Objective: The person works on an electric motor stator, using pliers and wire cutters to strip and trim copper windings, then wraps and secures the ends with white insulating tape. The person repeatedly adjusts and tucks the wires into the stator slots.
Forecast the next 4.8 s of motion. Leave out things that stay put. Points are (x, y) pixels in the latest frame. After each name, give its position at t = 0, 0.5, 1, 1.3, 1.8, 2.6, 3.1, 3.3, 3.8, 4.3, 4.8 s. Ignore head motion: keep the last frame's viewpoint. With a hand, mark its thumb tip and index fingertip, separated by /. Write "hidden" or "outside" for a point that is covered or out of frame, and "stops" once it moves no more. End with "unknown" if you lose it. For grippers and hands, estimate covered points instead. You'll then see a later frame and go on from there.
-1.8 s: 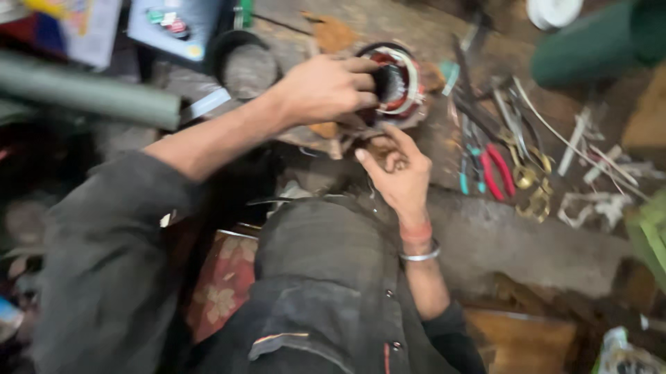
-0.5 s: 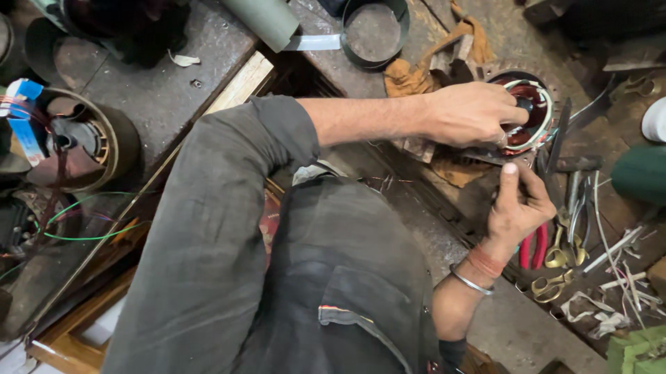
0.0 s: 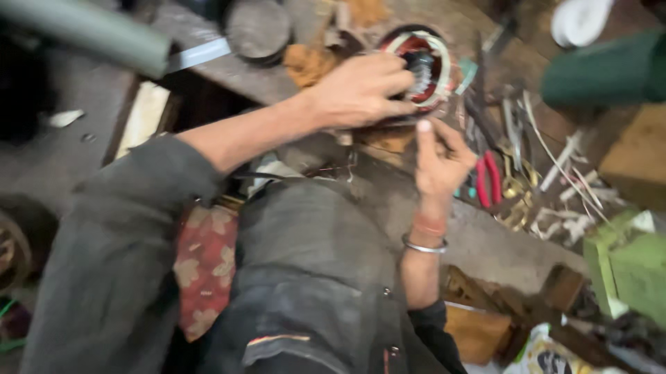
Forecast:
copper lead wire: hidden (401, 165) hidden hidden hidden hidden hidden hidden (394, 143) (397, 145) (399, 147)
left hand: (393, 116)/(411, 107) (383, 119)/(406, 110) (379, 117)/(398, 112) (382, 118)/(402, 113) (383, 116)/(403, 112) (428, 110)/(428, 101) (421, 106)/(417, 94) (407, 114)/(414, 112) (391, 116)/(409, 118) (383, 119)/(405, 118) (381, 119)/(403, 119)
right hand: (425, 124)/(430, 121) (398, 185)/(390, 180) (394, 180)/(383, 176) (413, 196)/(404, 183) (460, 127)/(479, 114) (413, 128)/(418, 116) (415, 130)/(420, 120) (418, 138)/(420, 132) (386, 163)/(383, 147) (385, 128)/(381, 136) (382, 130)/(377, 139)

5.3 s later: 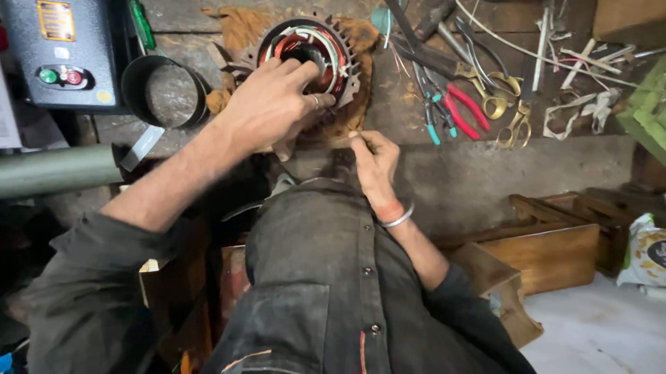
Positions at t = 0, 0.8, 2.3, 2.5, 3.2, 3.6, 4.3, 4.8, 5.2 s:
copper lead wire: (349, 130) (371, 153) (357, 173) (365, 175) hidden hidden hidden hidden hidden
left hand: (313, 115)/(333, 96) (365, 145)/(372, 132) (285, 140)/(283, 130) (247, 162)/(242, 156) (221, 185)/(213, 179) (223, 173)/(215, 167) (294, 122)/(289, 96) (282, 126)/(289, 104) (241, 86)/(235, 81)
right hand: (352, 127)/(351, 128) (371, 173)/(369, 147) (347, 80)/(346, 66) (358, 55)/(358, 45) (405, 18)/(409, 7) outside (420, 39)/(421, 26) (402, 85)/(402, 76) (401, 91)/(400, 85)

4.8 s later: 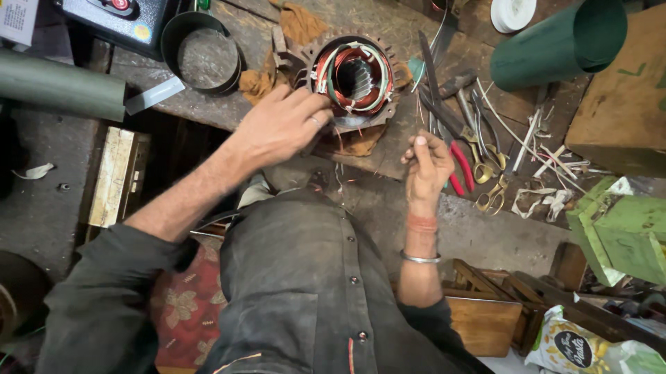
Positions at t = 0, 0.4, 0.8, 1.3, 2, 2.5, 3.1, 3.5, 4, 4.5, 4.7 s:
copper lead wire: hidden hidden hidden hidden (366, 176) (379, 202) (410, 99) outside outside outside hidden
copper lead wire: hidden hidden hidden hidden hidden (279, 180) (294, 172) (300, 172) (306, 159) (311, 256) (311, 256)
left hand: (310, 128)/(323, 110) (296, 77)/(294, 71) outside outside (347, 139)/(364, 118) (345, 130)/(347, 122) (331, 144)/(333, 123) (344, 139)/(354, 95) (357, 131)/(349, 102) (355, 136)/(361, 96) (348, 136)/(355, 96)
right hand: (422, 130)/(424, 122) (419, 134)/(420, 129) (432, 147)/(433, 141) (397, 172)/(392, 164) (371, 197)/(369, 194) (393, 154)/(398, 143) (443, 113)/(440, 103) outside/(491, 1) outside (395, 88)/(433, 51) (403, 148)/(406, 139)

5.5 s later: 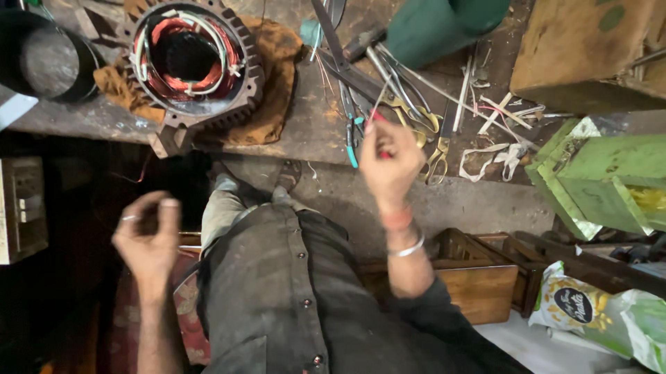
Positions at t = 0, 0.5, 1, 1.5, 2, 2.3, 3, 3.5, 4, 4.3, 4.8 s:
long white insulating sleeve: (381, 96) (388, 173) (326, 198) (281, 217) (235, 131) (175, 153) (157, 156) (132, 132) (128, 133) (111, 137) (120, 146)
left hand: (171, 199)/(165, 196) (349, 204)/(352, 165) (323, 221)/(330, 215) (212, 264)/(215, 253) (165, 181)/(146, 160) (168, 168)/(152, 167) (230, 195)/(230, 200) (250, 189)/(261, 190) (249, 188)/(258, 186) (245, 186)/(257, 186) (243, 182)/(256, 189)
right hand: (371, 127)/(374, 123) (345, 229)/(353, 235) (346, 216)/(337, 188) (349, 198)/(347, 199) (329, 178)/(326, 174) (284, 209)/(282, 200) (277, 211)/(277, 201) (269, 186)/(273, 181) (253, 183)/(255, 176) (249, 189)/(245, 176) (240, 191)/(239, 182)

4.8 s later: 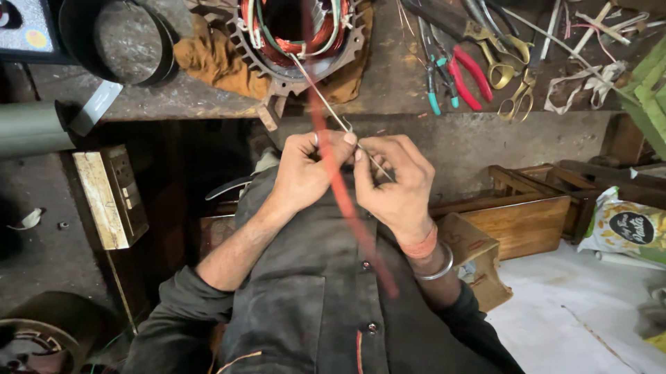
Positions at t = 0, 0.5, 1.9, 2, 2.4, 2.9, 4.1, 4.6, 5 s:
dark-handled wire cutters: (499, 19) hidden (519, 13) (535, 14) (425, 125) (416, 121) (392, 50) stops
long white insulating sleeve: (333, 114) (337, 124) (405, 43) (429, 29) (441, 12) (461, 33) (431, 27) stops
copper lead wire: hidden hidden (303, 115) (303, 115) (303, 115) (303, 115) (316, 109) (322, 123) (308, 244)
left hand: (350, 141)/(358, 147) (341, 167)/(330, 147) (388, 117)/(392, 122) (388, 110)/(390, 116) (396, 95)/(393, 100) (402, 99)/(395, 96) (317, 178)/(308, 175) (339, 216)/(328, 227) (317, 346)/(307, 341)
right hand: (361, 150)/(364, 141) (370, 161)/(375, 159) (510, 10)/(517, 6) (535, 39)/(531, 23) (427, 152)/(405, 133) (425, 152)/(418, 143) (350, 138)/(331, 126) (336, 130)/(328, 141) (311, 162)/(308, 178)

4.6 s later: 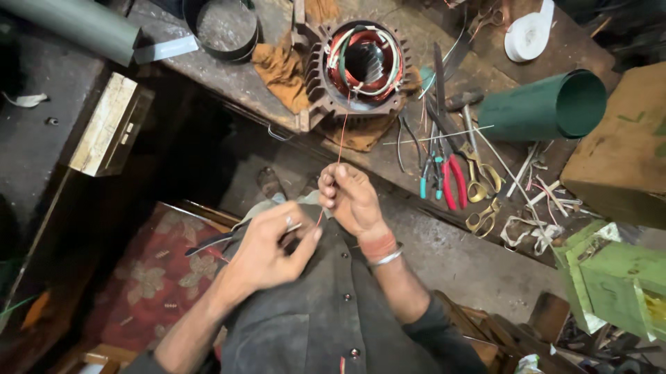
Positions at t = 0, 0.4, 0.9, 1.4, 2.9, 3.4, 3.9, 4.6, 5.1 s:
short white sleeve piece: hidden hidden hidden (159, 276) (230, 263) (233, 263) (238, 261) (212, 261) (233, 249)
copper lead wire: (340, 151) (280, 241) (243, 242) (194, 244) (295, 210) (295, 209) (289, 215) (251, 243) (249, 240)
left hand: (317, 232)/(303, 237) (229, 358)/(222, 348) (193, 356)/(170, 360) (206, 292)/(199, 282) (256, 258)/(226, 264) (256, 262)/(229, 267) (255, 258)/(234, 257) (225, 268)/(218, 255) (227, 260)/(224, 252)
right hand: (342, 168)/(332, 174) (316, 177)/(305, 191) (211, 323)/(196, 315) (261, 222)/(257, 218) (301, 213)/(299, 204) (298, 217)/(298, 207) (287, 223)/(289, 212) (277, 220)/(277, 215) (267, 228)/(267, 225)

